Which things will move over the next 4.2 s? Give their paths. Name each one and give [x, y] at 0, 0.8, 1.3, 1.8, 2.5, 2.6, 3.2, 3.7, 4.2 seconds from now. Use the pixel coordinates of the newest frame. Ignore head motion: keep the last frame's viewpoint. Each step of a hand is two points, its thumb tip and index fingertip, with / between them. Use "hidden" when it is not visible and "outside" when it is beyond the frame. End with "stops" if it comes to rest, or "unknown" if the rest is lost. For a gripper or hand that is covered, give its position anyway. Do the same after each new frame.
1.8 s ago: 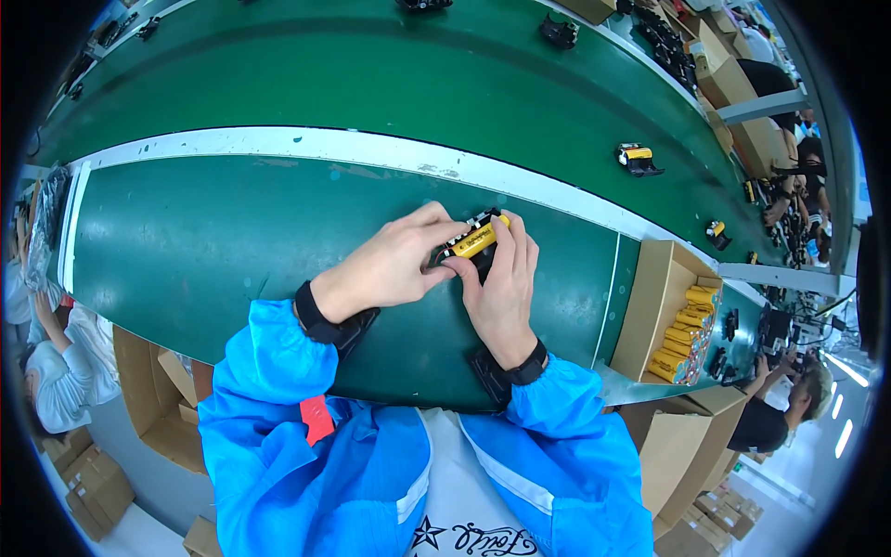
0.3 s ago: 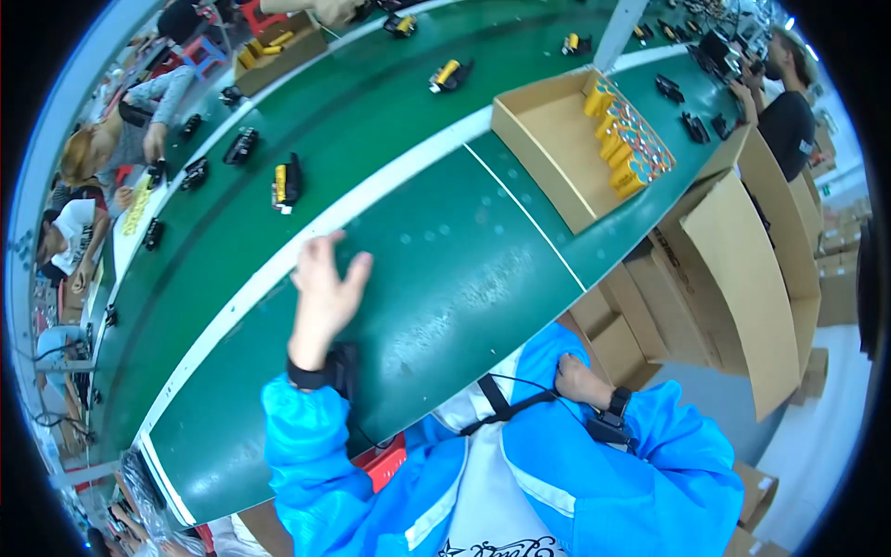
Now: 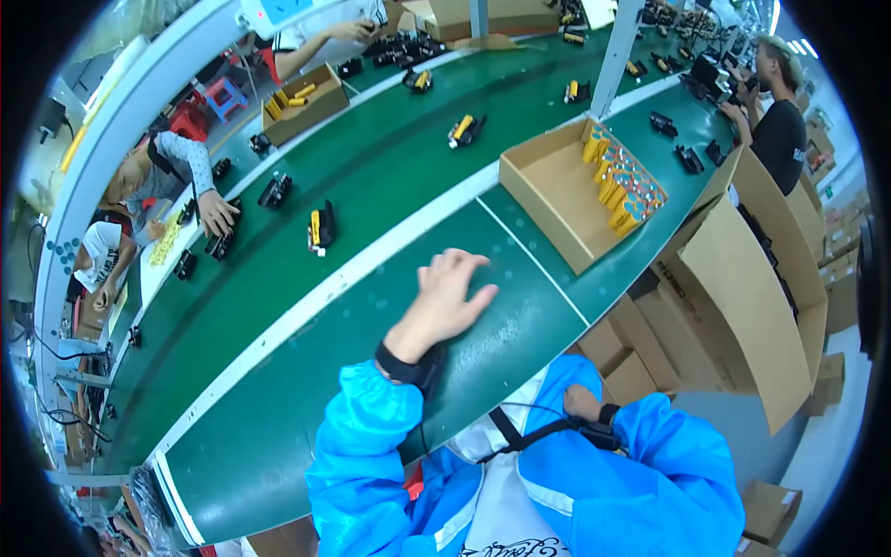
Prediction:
small white piece: hidden hidden hidden hidden [497, 379] [474, 389] [451, 469] hidden hidden
left hand: [490, 294]/[483, 264] [448, 347]/[443, 321] [456, 357]/[451, 331] [475, 361]/[472, 337] [489, 389]/[484, 357] [476, 396]/[467, 370] [451, 476]/[455, 456] outside outside
right hand: [563, 401]/[564, 400] [569, 404]/[567, 398] [585, 421]/[580, 415] [576, 440]/[576, 433] [502, 374]/[487, 374] [481, 378]/[463, 386] [564, 411]/[570, 417] [540, 420]/[541, 419] [560, 440]/[555, 439]

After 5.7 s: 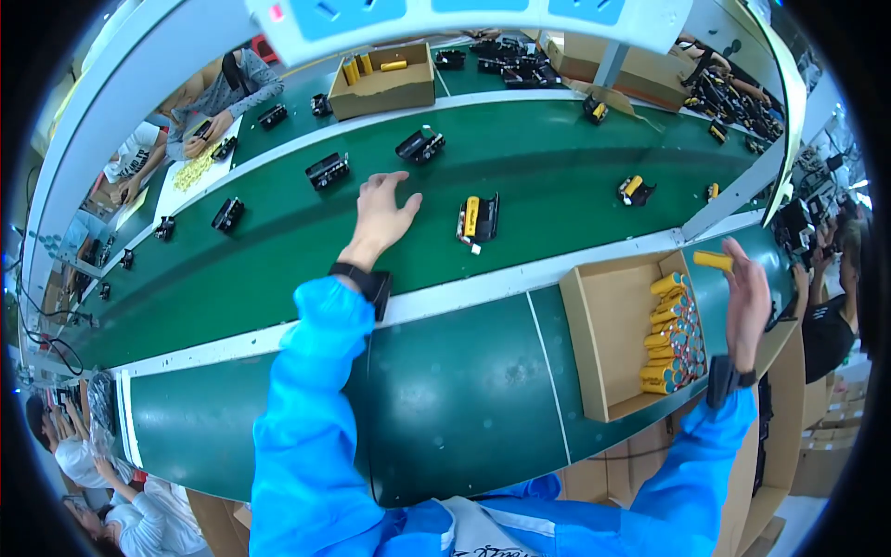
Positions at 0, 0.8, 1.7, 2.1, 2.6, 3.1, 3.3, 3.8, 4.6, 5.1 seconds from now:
black plastic housing: [419, 146] [393, 384] [376, 397] [382, 397] [385, 396] [383, 398] [376, 401] [374, 404] [383, 411] [387, 405]
yellow cylindrical battery: [713, 260] [499, 462] [456, 459] [419, 433] [432, 427] [430, 428] [424, 433] [421, 440] [436, 390] [433, 406]
left hand: [414, 196]/[401, 176] [366, 394]/[383, 369] [393, 406]/[367, 395] [393, 407]/[367, 374] [391, 408]/[367, 375] [387, 408]/[366, 380] [376, 409]/[362, 384] [380, 415]/[361, 383] [390, 426]/[363, 392] [394, 420]/[360, 388]
right hand: [747, 265]/[733, 258] [513, 409]/[496, 419] [446, 428]/[442, 429] [392, 391]/[392, 384] [393, 388]/[391, 386] [393, 386]/[389, 387] [390, 386]/[385, 390] [384, 393]/[381, 396] [451, 398]/[425, 376] [431, 430]/[432, 397]

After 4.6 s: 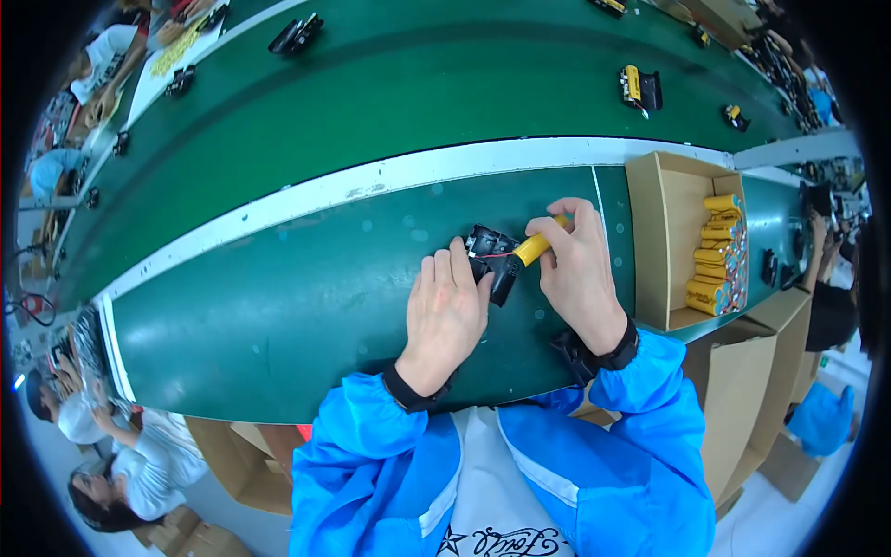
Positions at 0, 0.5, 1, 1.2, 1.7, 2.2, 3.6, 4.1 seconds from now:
black plastic housing: [491, 260] [493, 253] [491, 246] [493, 246] [507, 249] [495, 255] [316, 105] hidden
yellow cylindrical battery: [539, 242] [531, 259] [507, 248] [509, 244] [509, 251] [500, 254] [304, 106] hidden
yellow cylindrical battery: hidden hidden hidden hidden hidden hidden [735, 209] [728, 334]
black plastic housing: [295, 35] [295, 35] [295, 35] [295, 35] [295, 35] [295, 35] [295, 35] outside
left hand: [484, 280]/[460, 240] [487, 273]/[456, 237] [477, 276]/[460, 233] [475, 286]/[471, 240] [476, 286]/[484, 254] [477, 293]/[484, 270] [321, 93]/[297, 94] [391, 22]/[371, 7]
right hand: [549, 253]/[532, 227] [525, 284]/[532, 249] [491, 280]/[495, 248] [495, 267]/[495, 241] [496, 274]/[516, 225] [491, 286]/[498, 226] [738, 221]/[746, 216] [750, 333]/[746, 307]

